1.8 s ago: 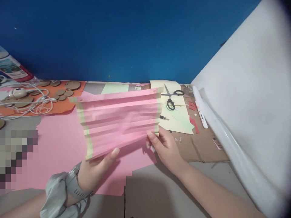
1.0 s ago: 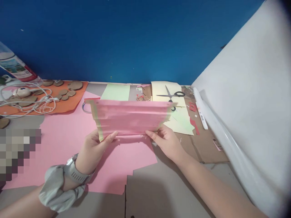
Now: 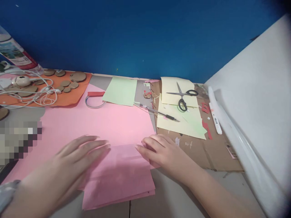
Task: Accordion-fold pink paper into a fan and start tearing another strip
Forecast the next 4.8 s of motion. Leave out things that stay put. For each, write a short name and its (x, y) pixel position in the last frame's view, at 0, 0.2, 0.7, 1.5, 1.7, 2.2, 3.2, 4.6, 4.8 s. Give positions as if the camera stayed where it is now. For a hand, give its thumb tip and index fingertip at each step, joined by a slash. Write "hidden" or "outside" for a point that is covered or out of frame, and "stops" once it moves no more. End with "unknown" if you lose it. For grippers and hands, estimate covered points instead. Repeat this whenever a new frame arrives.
pleated pink paper with green edges: (120, 173) (125, 172) (124, 169) (120, 174) (117, 173) (119, 177) (117, 173) (116, 135) (116, 136)
left hand: (89, 165)/(112, 150) (122, 175)/(133, 148) (121, 175)/(130, 147) (92, 203)/(112, 147) (87, 192)/(104, 149) (80, 164)/(118, 151) (86, 155)/(101, 157) (97, 152)/(83, 161) (97, 153)/(80, 162)
right hand: (151, 151)/(139, 148) (150, 151)/(140, 149) (149, 151)/(142, 151) (148, 148)/(143, 149) (151, 147)/(143, 148) (150, 148)/(130, 148) (144, 148)/(137, 149) (140, 143)/(149, 149) (140, 144)/(149, 149)

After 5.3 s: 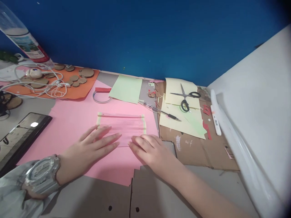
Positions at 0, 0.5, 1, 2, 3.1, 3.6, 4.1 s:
pleated pink paper with green edges: (122, 129) (122, 131) (128, 128) (125, 134) (125, 133) stops
left hand: (95, 150)/(119, 144) (101, 159)/(111, 141) (105, 144)/(112, 139) (101, 151)/(98, 148) (114, 146)/(108, 150) (114, 143)/(105, 148) (105, 143)/(103, 139)
right hand: (141, 151)/(130, 144) (146, 148)/(136, 143) (148, 146)/(144, 146) (146, 149)/(150, 152) (144, 142)/(148, 148) (146, 141)/(151, 146) (146, 141)/(149, 140)

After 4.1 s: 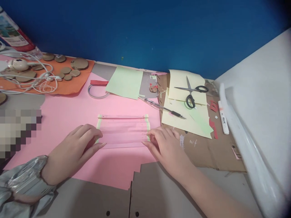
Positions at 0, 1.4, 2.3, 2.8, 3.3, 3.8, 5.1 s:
pleated pink paper with green edges: (123, 131) (132, 178) (129, 163) (131, 161) (130, 157) (128, 156) (132, 159)
left hand: (102, 144)/(100, 139) (117, 150)/(106, 158) (130, 141)/(129, 143) (115, 139)/(114, 144) (109, 138)/(105, 141) (101, 140)/(104, 141) (122, 169)/(125, 140)
right hand: (147, 141)/(149, 139) (158, 142)/(164, 150) (143, 144)/(142, 146) (147, 144)/(146, 146) (155, 138)/(156, 144) (156, 139)/(153, 144) (167, 164)/(153, 144)

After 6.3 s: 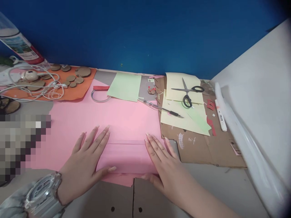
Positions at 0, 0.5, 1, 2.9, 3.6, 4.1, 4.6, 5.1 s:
pleated pink paper with green edges: (126, 157) (127, 165) (126, 166) (126, 153) (135, 171) (133, 156) (133, 129) (130, 132)
left hand: (113, 166)/(110, 133) (118, 146)/(116, 143) (118, 147)/(118, 148) unknown
right hand: (145, 169)/(144, 142) (151, 141)/(150, 145) (151, 149)/(148, 152) (158, 145)/(156, 147) (145, 155)/(141, 159) (156, 145)/(154, 149) (167, 145)/(160, 150) (157, 146)/(151, 148)

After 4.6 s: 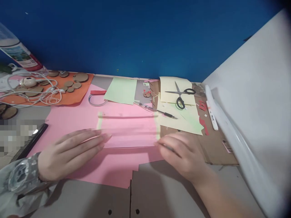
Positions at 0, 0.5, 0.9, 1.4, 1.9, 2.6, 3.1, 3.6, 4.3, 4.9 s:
pleated pink paper with green edges: (129, 130) (127, 134) stops
left hand: (86, 151)/(104, 148) (116, 149)/(122, 143) (114, 148)/(120, 150) (113, 150)/(117, 151) (114, 145)/(107, 151) (112, 146)/(110, 150) (110, 147)/(107, 152) (105, 146)/(102, 149) (99, 147)/(117, 147) (111, 148)/(115, 145)
right hand: (162, 145)/(155, 150) (153, 147)/(147, 150) (147, 150)/(140, 151) (150, 150)/(143, 153) (149, 146)/(149, 150) (162, 151)/(154, 154) (156, 151)/(152, 153) (154, 147)/(152, 152) (153, 153)/(142, 152) (148, 150)/(142, 151)

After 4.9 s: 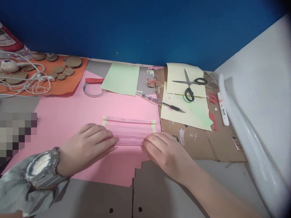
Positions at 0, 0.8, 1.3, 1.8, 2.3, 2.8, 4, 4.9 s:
pleated pink paper with green edges: (129, 131) (129, 136) (128, 178) (133, 164) (132, 176) (134, 163) (131, 157) (130, 155)
left hand: (111, 144)/(115, 142) (113, 144)/(113, 145) (116, 148)/(106, 159) (127, 149)/(121, 150) (130, 160)/(125, 163) (118, 146)/(113, 150) (123, 143)/(125, 142) (108, 143)/(105, 144)
right hand: (151, 146)/(145, 148) (150, 143)/(147, 148) (156, 150)/(159, 157) (147, 148)/(150, 153) (139, 159)/(144, 161) (156, 144)/(155, 153) (143, 144)/(142, 146) (149, 141)/(151, 144)

